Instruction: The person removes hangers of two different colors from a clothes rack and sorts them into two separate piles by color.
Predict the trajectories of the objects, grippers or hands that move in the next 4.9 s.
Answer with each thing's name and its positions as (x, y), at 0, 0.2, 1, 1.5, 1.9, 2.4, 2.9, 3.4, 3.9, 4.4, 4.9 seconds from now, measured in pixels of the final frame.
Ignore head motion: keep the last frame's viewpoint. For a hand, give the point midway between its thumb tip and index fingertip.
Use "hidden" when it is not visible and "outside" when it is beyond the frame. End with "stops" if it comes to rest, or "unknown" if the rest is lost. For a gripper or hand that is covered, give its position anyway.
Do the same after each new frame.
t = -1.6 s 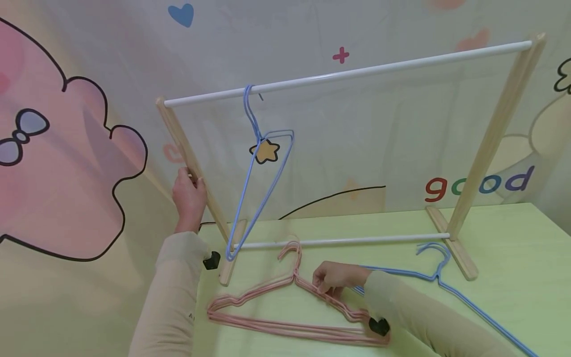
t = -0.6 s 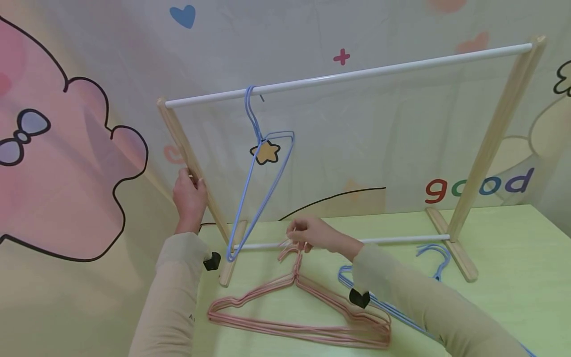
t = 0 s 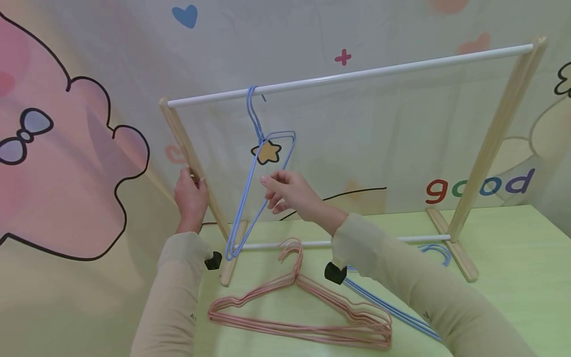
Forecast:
blue wire hanger: (262, 180) (262, 180) (265, 182) (283, 172) (319, 176) (362, 179) (392, 210) (412, 244) (426, 273) (435, 290) (437, 296)
right hand: (267, 183) (259, 173) (256, 166) (279, 166) (326, 177) (381, 188) (413, 212) (431, 244) (443, 266) (456, 283) (464, 292)

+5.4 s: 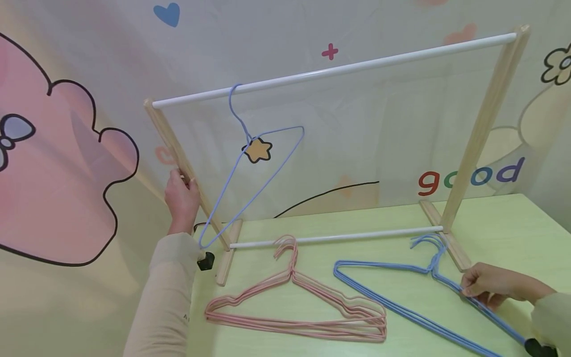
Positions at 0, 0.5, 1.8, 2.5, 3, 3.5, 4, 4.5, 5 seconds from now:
blue wire hanger: (253, 169) (253, 169) (253, 169) (253, 169) (253, 169) (249, 179) (257, 176) (302, 176) (341, 196)

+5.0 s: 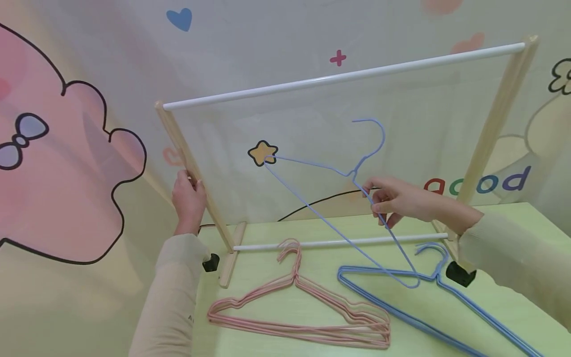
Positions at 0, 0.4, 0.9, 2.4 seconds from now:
blue wire hanger: (347, 200) (376, 220) (407, 247) (433, 294)
right hand: (363, 202) (391, 218) (421, 240) (453, 283)

